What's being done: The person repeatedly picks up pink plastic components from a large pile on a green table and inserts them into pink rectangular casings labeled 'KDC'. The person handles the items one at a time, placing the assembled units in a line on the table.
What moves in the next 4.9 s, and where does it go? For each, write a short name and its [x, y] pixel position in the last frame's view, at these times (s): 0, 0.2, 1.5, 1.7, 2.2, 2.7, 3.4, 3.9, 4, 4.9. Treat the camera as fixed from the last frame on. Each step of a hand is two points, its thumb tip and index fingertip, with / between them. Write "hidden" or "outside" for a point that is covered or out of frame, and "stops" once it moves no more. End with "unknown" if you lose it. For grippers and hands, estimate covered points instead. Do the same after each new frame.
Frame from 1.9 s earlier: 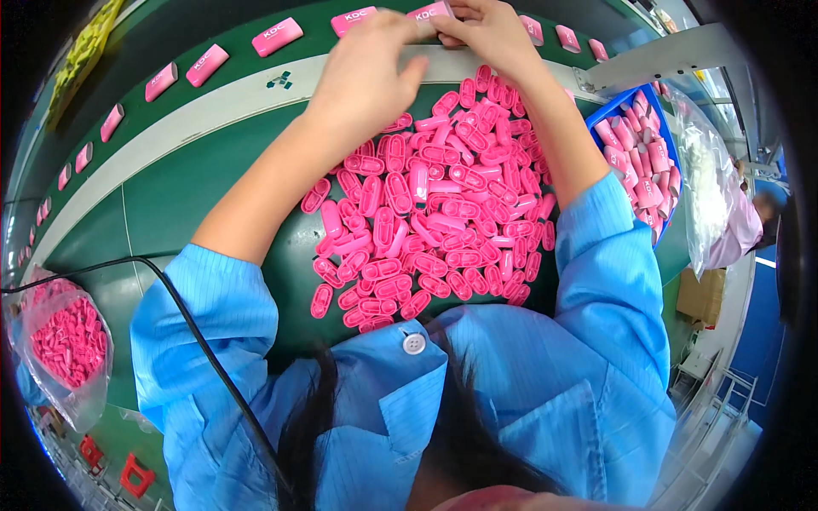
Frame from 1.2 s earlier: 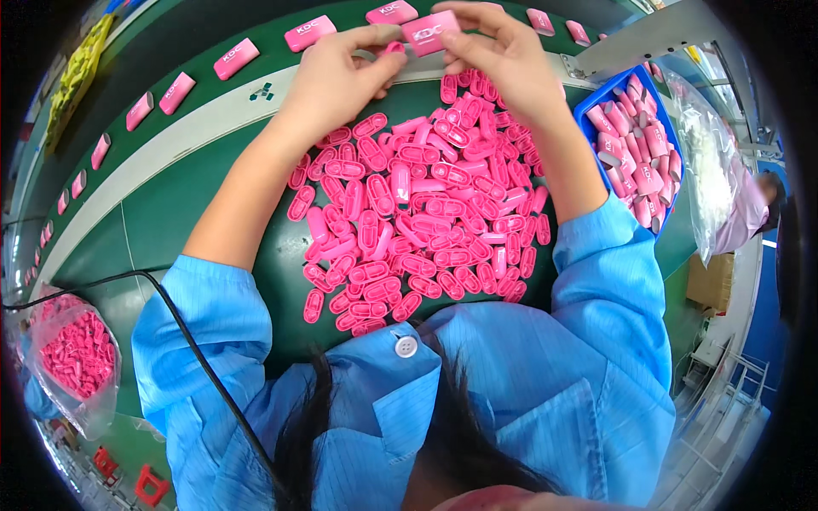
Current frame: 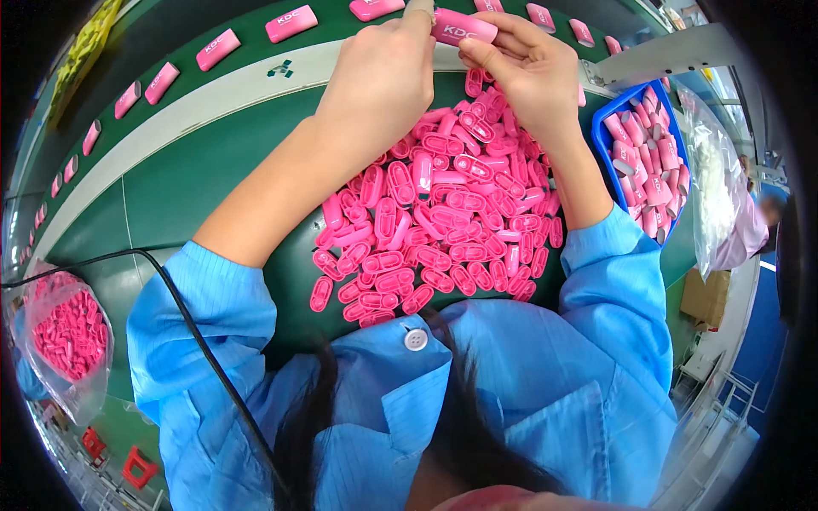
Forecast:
pink KDC casing: [464, 29] [446, 23] [257, 25] stops
pink KDC casing: hidden hidden [456, 4] [468, 18] [460, 26] [445, 20] [398, 3] [398, 3] [398, 3] [396, 12]
pink KDC casing: hidden hidden hidden hidden hidden hidden [470, 20] [561, 62] [620, 102] [661, 177]
pink oval plastic insert: hidden hidden [419, 47] [418, 27] [417, 19] [417, 21] [381, 20] [368, 25] [367, 25] [361, 13]
left hand: [427, 44]/[427, 12] [414, 35]/[413, 12] [417, 35]/[427, 28] [417, 29]/[422, 15] [424, 29]/[420, 18] [425, 50]/[408, 9] [439, 88]/[429, 73] [359, 16]/[353, 2] [355, 20]/[350, 5] [366, 17]/outside
right hand: [470, 46]/[473, 18] [461, 36]/[462, 11] [453, 1]/outside [470, 24]/[467, 6] [461, 37]/[453, 17] [451, 26]/[448, 12] [468, 10]/[471, 17] [561, 54]/[557, 43] [619, 92]/[619, 81] [395, 26]/[401, 8]

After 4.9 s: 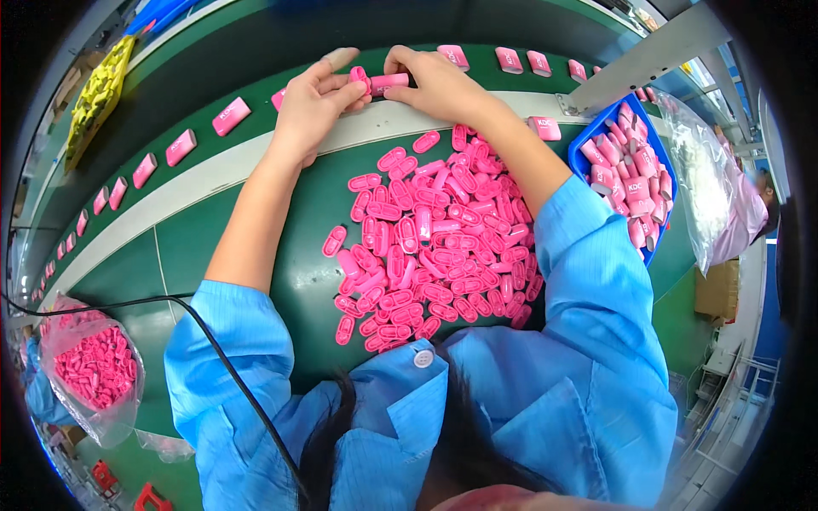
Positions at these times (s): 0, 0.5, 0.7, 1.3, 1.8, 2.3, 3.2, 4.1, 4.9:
pink KDC casing: [389, 83] [427, 98] [427, 101] [395, 87] [255, 121] stops
pink KDC casing: hidden hidden hidden hidden [417, 72] [436, 93] [416, 96] [313, 94] [313, 94]
pink KDC casing: hidden hidden hidden hidden hidden [443, 65] [443, 65] [424, 99] [417, 110]
pink oval plastic insert: [359, 80] [392, 87] [398, 94] hidden hidden hidden hidden hidden hidden
pink oval plastic insert: [426, 141] [426, 141] [426, 141] [426, 141] [436, 135] [406, 91] [395, 94] hidden hidden
left hand: [364, 85]/[360, 64] [396, 99]/[392, 83] [402, 106]/[396, 83] [390, 101]/[369, 60] [431, 134]/[430, 117] [406, 97]/[404, 84] [404, 103]/[388, 88] [404, 99]/[402, 80] [403, 102]/[393, 84]
right hand: [389, 89]/[392, 71] [420, 102]/[412, 88] [427, 105]/[420, 82] [397, 86]/[396, 74] [416, 61]/[428, 54] [441, 91]/[440, 69] [424, 94]/[427, 71] [430, 95]/[429, 72] [430, 102]/[428, 79]

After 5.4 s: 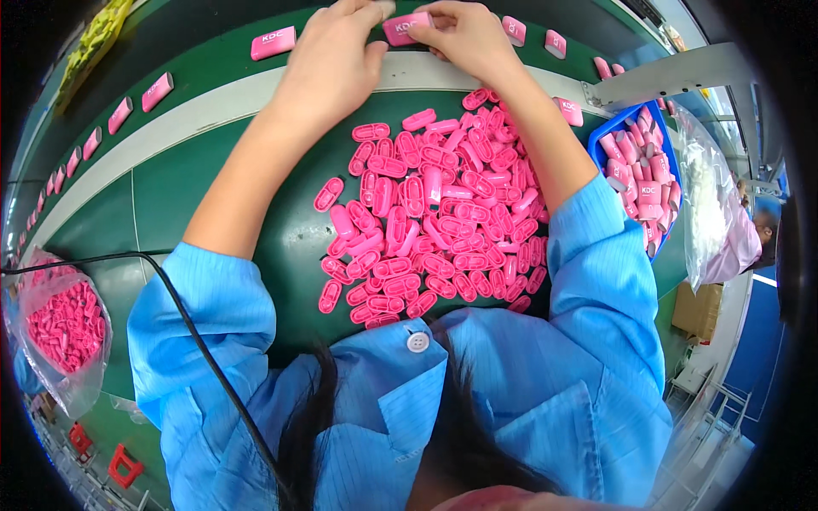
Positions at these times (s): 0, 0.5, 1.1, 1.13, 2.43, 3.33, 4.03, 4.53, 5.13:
pink KDC casing: [408, 28] [211, 56] stops
pink KDC casing: [465, 24] [450, 30] [449, 49] [449, 50] [407, 33] [298, 24] stops
pink KDC casing: hidden hidden [490, 24] [490, 24] hidden [445, 39] [447, 52] [441, 50] [388, 15]
pink oval plastic insert: [371, 132] [382, 86] [417, 39] [417, 40] hidden hidden hidden hidden hidden
left hand: [384, 55]/[378, 16] [395, 89]/[397, 68] [423, 53]/[419, 39] [425, 55]/[421, 40] [383, 32]/outside [419, 44]/[415, 28] [421, 52]/[420, 31] [431, 61]/[424, 28] [380, 201]/[368, 91]
right hand: [418, 25]/[426, 12] [452, 25]/[459, 19] [457, 57]/[448, 39] [459, 55]/[449, 36] [420, 38]/[419, 28] [448, 51]/[450, 25] [457, 58]/[446, 41] [448, 59]/[451, 36] [407, 8]/outside

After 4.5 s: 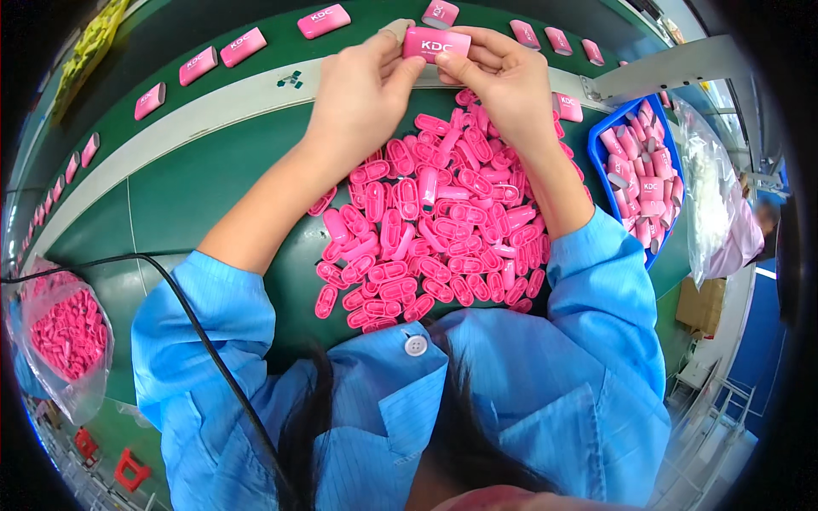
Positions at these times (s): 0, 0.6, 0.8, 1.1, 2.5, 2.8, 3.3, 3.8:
pink KDC casing: [437, 46] [383, 13] [372, 10] stops
pink KDC casing: [440, 13] [440, 13] [440, 13] [440, 13] [440, 39] [444, 36] [437, 38] [373, 7]
left hand: [427, 58]/[419, 24] [379, 202]/[363, 90] [387, 320]/[396, 217] [395, 247]/[412, 135] [397, 37]/[402, 26] [410, 43]/[407, 25] [406, 61]/[397, 30] [358, 56]/[370, 18]
right hand: [445, 55]/[447, 31] [402, 5]/outside [427, 35]/[428, 15] [441, 10]/[444, 3] [440, 48]/[433, 34] [447, 45]/[438, 30] [441, 48]/[434, 26] outside

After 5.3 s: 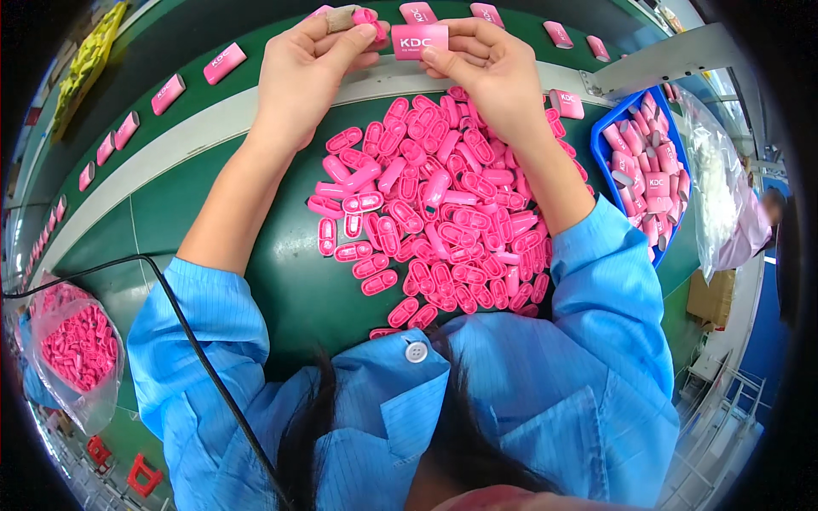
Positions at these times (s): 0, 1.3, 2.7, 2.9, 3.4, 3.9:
pink KDC casing: [419, 42] [421, 16] [418, 55] [416, 51] [419, 43] hidden
pink KDC casing: hidden hidden [394, 13] [394, 13] [394, 13] [370, 17]
pink oval plastic insert: hidden [349, 137] [383, 46] [384, 46] hidden hidden
left hand: [372, 29]/[372, 11] [343, 130]/[339, 110] [385, 56]/[385, 42] [389, 58]/[387, 40] [398, 83]/[389, 38] [374, 117]/[390, 104]
right hand: [432, 49]/[432, 30] outside [430, 61]/[422, 44] [431, 59]/[424, 38] [428, 50]/[431, 29] [363, 7]/outside

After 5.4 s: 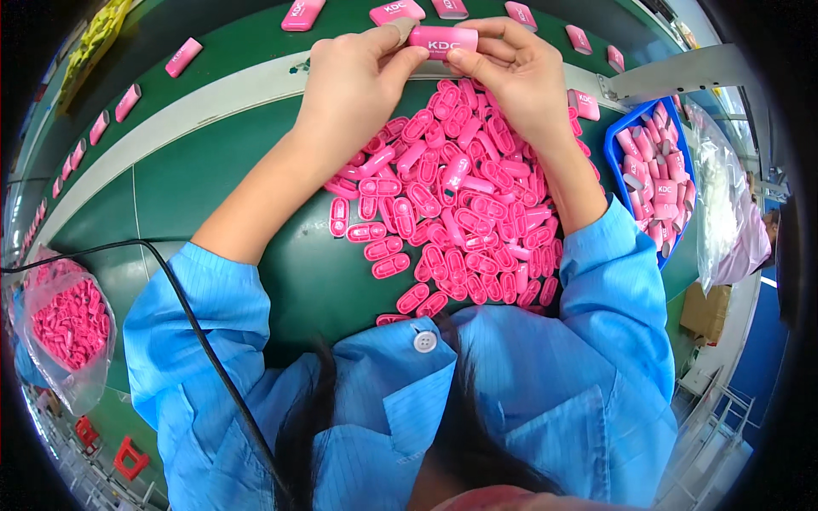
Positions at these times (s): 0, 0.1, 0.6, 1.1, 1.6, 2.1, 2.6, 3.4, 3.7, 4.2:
pink KDC casing: [445, 42] [445, 43] [477, 17] [459, 9] [435, 0] stops
pink KDC casing: [450, 6] [450, 6] [450, 6] [409, 1] [453, 36] [455, 44] [451, 47] [450, 19] [450, 9] [450, 9]
pink KDC casing: hidden hidden hidden hidden [474, 4] [474, 4] [474, 4] [428, 2] [454, 36] [453, 46]
pink oval plastic insert: hidden hidden hidden hidden [398, 21] [421, 33] [419, 43] hidden hidden hidden
pink oval plastic insert: hidden hidden hidden hidden hidden hidden hidden [423, 61] [414, 32] [421, 39]
left hand: [417, 57]/[407, 29] [419, 63]/[407, 30] [433, 53]/[464, 22] [429, 107]/[453, 91] [405, 28]/[412, 21] [426, 47]/[432, 31] [432, 70]/[424, 27] [418, 63]/[433, 39] [415, 39]/[413, 18] [427, 49]/[420, 31]
right hand: [456, 53]/[456, 31] [453, 55]/[458, 30] [488, 15]/[492, 4] outside [463, 43]/[457, 24] [465, 51]/[457, 31] [459, 59]/[460, 29] outside [471, 40]/[467, 18] [469, 53]/[462, 32]

